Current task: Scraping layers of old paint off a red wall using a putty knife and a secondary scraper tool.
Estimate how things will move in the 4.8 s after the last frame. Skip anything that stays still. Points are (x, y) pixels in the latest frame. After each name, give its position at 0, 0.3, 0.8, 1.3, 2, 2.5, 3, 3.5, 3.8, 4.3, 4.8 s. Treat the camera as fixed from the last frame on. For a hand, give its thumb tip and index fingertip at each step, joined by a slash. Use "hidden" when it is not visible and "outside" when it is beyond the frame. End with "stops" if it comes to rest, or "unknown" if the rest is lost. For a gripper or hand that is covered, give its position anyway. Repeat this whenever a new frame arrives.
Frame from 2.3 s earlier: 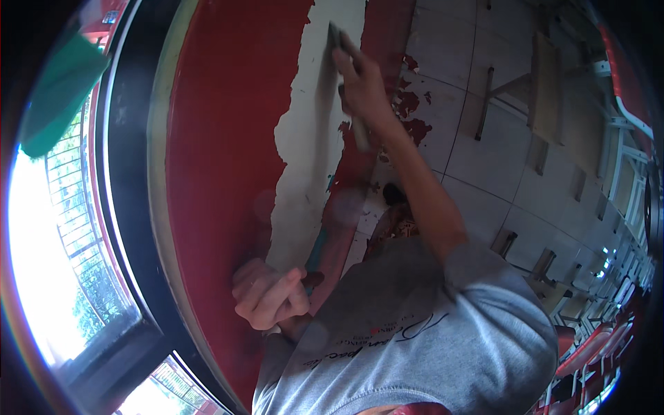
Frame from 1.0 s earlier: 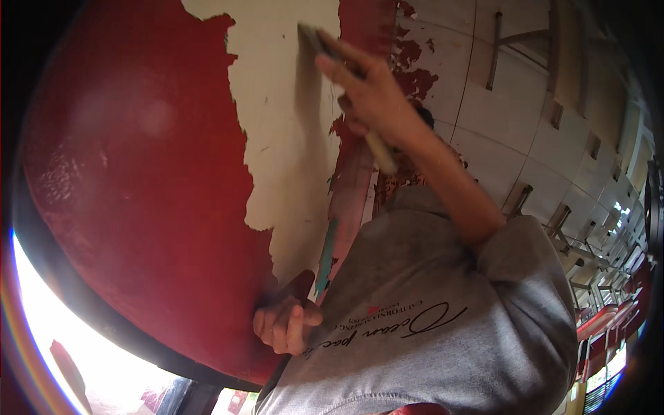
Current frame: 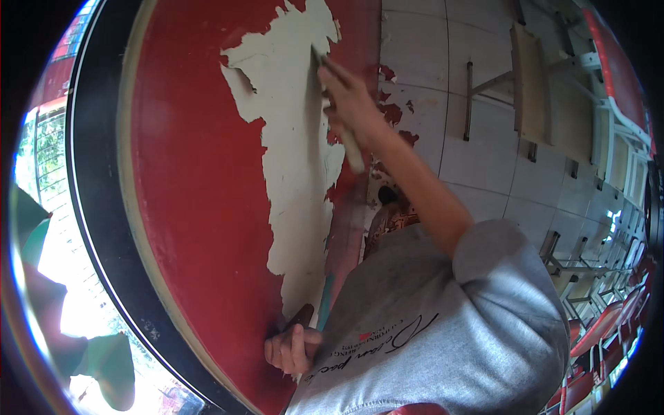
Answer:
putty knife with cream handle: (338, 109) (344, 72) (342, 62) (338, 124) (348, 73) (342, 96) (362, 84) (369, 66) (343, 78) (358, 90) (371, 91)
rolled reddish-brown sandpaper: (300, 320) (319, 292) (356, 142) hidden hidden hidden hidden (383, 85) (378, 115) (381, 128) (394, 126)
left hand: (291, 331)/(290, 322) (314, 269)/(319, 256) (372, 126)/(364, 117) (350, 124)/(345, 142) (352, 73)/(349, 94) (351, 97)/(353, 118) (364, 77)/(374, 97) (342, 54)/(350, 46) (326, 70)/(335, 54) (340, 74)/(348, 68) (347, 73)/(357, 71)
right hand: (320, 73)/(325, 61) (328, 35)/(324, 30) (330, 54)/(328, 43) (348, 43)/(351, 38) (346, 46)/(349, 40) (348, 43)/(354, 43) (340, 44)/(344, 48) (343, 43)/(341, 51) (337, 48)/(338, 57) (345, 56)/(348, 64) (335, 56)/(337, 64)

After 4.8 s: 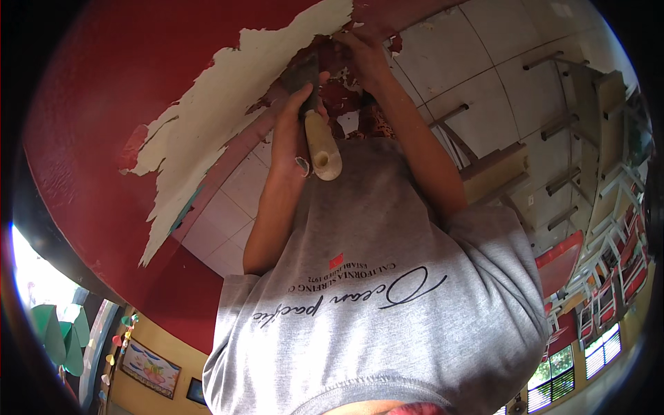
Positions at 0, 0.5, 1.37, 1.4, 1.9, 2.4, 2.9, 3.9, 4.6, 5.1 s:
putty knife with cream handle: (314, 114) (318, 130) (339, 139) (339, 140) (326, 156) (326, 163) (332, 152) (322, 152) (320, 151) (319, 148)
rolled reddish-brown sandpaper: (302, 162) (313, 180) (332, 177) (333, 178) (326, 189) (330, 198) (336, 189) (331, 189) (328, 188) (325, 183)
left hand: (309, 85)/(327, 78) (310, 104)/(329, 96) (333, 115)/(349, 107) (335, 116)/(350, 108) (316, 136)/(333, 125) (313, 142)/(330, 131) (319, 130)/(338, 119) (305, 129)/(322, 115) stops
right hand: (337, 33)/(333, 39) (340, 39)/(330, 45) (347, 35)/(353, 37) (349, 34)/(354, 37) (358, 30)/(364, 28) (380, 36)/(384, 33) (363, 25)/(370, 20) (344, 40)/(347, 32) (345, 40)/(349, 36) (344, 54)/(345, 52)

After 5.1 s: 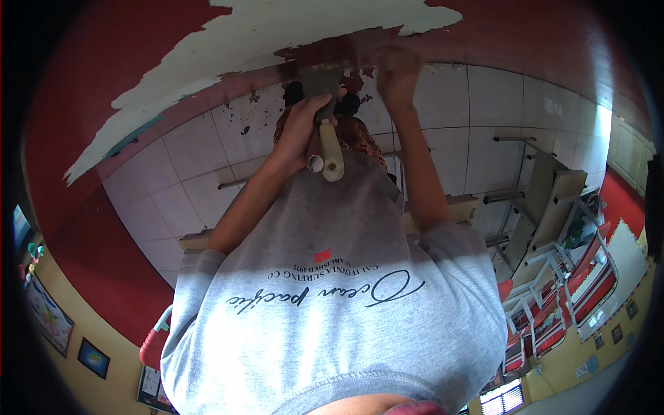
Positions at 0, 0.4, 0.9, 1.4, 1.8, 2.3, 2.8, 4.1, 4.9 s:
putty knife with cream handle: (326, 121) (329, 123) (316, 119) (312, 115) (303, 118) (349, 132) (434, 93) (457, 53) (446, 50)
rolled reddish-brown sandpaper: (315, 159) (321, 160) (314, 156) (308, 151) (305, 154) (354, 167) (422, 127) (453, 63) (445, 61)
left hand: (328, 95)/(342, 93) (330, 97)/(345, 97) (313, 92)/(330, 88) (310, 93)/(325, 90) (298, 98)/(312, 91) (344, 113)/(355, 107) (434, 80)/(439, 83) (420, 33)/(426, 26) (409, 32)/(418, 22)
right hand: (387, 53)/(389, 52) (393, 55)/(399, 47) (413, 39)/(418, 41) (425, 64)/(431, 58) (411, 39)/(417, 37) (366, 81)/(369, 76) (430, 68)/(425, 69) (440, 43)/(439, 42) (435, 40)/(433, 37)

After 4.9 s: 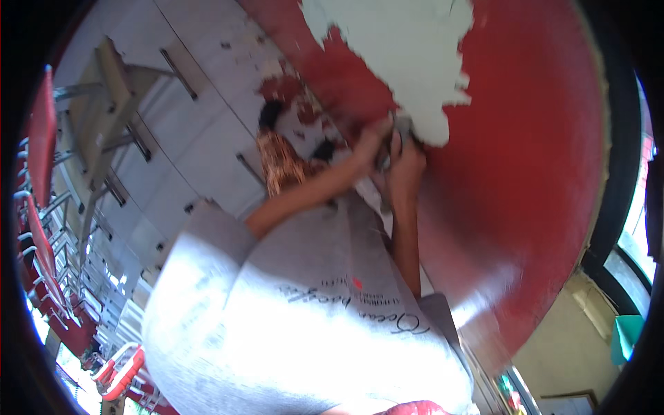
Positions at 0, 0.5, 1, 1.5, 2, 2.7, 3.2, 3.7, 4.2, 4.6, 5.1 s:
putty knife with cream handle: (394, 148) (401, 152) (408, 157) (409, 148) (412, 149) (417, 157) (414, 146) (410, 150) (411, 146) (405, 144) (411, 148)
rolled reddish-brown sandpaper: (383, 158) (393, 150) (398, 160) (399, 163) (403, 163) (412, 170) (403, 160) (396, 164) (397, 154) (391, 154) (397, 160)
left hand: (390, 116)/(403, 120) (398, 115)/(410, 128) (402, 122)/(412, 137) (405, 120)/(417, 131) (407, 117)/(421, 127) (411, 119)/(423, 132) (406, 118)/(421, 131) (406, 119)/(420, 129) (402, 116)/(414, 123) (401, 121)/(410, 130) (405, 122)/(415, 132)
right hand: (398, 134)/(398, 134) (404, 130)/(406, 119) (408, 135)/(407, 139) (405, 127)/(407, 131) (410, 127)/(412, 134) (418, 135)/(416, 141) (409, 129)/(412, 134) (410, 126)/(410, 126) (408, 125)/(407, 126) (406, 125)/(406, 122) (410, 134)/(409, 137)

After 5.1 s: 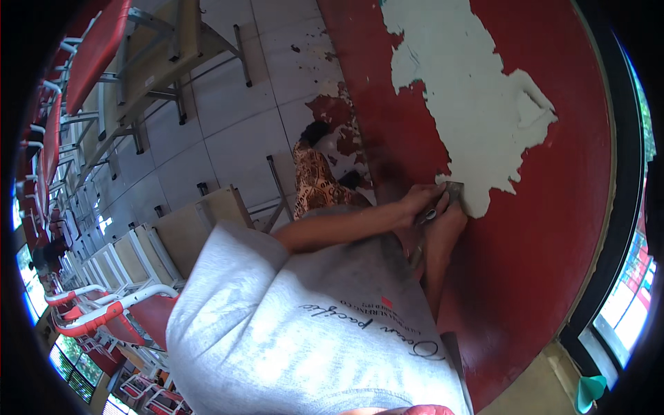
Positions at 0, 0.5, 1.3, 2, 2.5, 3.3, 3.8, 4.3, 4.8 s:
putty knife with cream handle: (443, 207) (441, 204) (451, 212) (451, 209) (450, 220) (443, 202) (441, 208) (443, 183) (457, 193)
rolled reddish-brown sandpaper: (426, 214) (428, 209) (428, 228) (432, 231) (426, 235) (424, 209) (425, 221) (424, 195) (430, 189)
left hand: (444, 183)/(449, 194) (440, 175)/(446, 186) (447, 189)/(454, 196) (450, 188)/(456, 192) (450, 196)/(455, 206) (442, 172)/(450, 179) (438, 182)/(441, 193) (437, 161)/(441, 170) (464, 174)/(464, 167)
right hand: (446, 195)/(443, 197) (447, 188)/(443, 190) (452, 193)/(448, 197) (455, 189)/(452, 188) (446, 213)/(448, 206) (442, 195)/(443, 189) (435, 203)/(439, 197) (431, 180)/(434, 174) (465, 197)/(458, 183)

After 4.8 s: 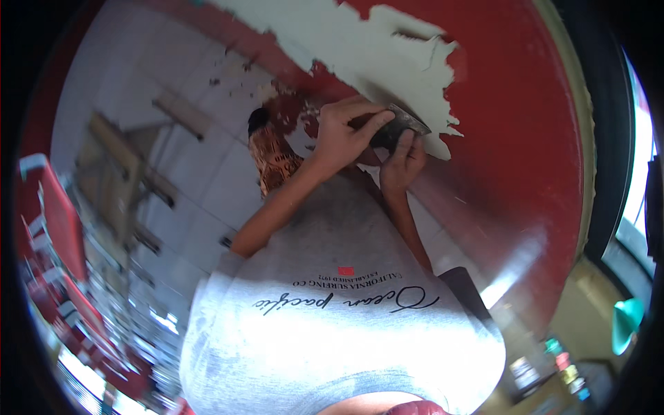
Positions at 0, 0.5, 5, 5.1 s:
putty knife with cream handle: (397, 135) (473, 228) (465, 249) (464, 256)
rolled reddish-brown sandpaper: (365, 154) hidden (424, 124) (424, 124)
left hand: (388, 116)/(385, 109) (476, 231)/(479, 224) (416, 119)/(440, 90) (417, 119)/(440, 88)
right hand: (409, 132)/(396, 122) (488, 235)/(476, 217) (479, 233)/(476, 243) (476, 239)/(472, 250)

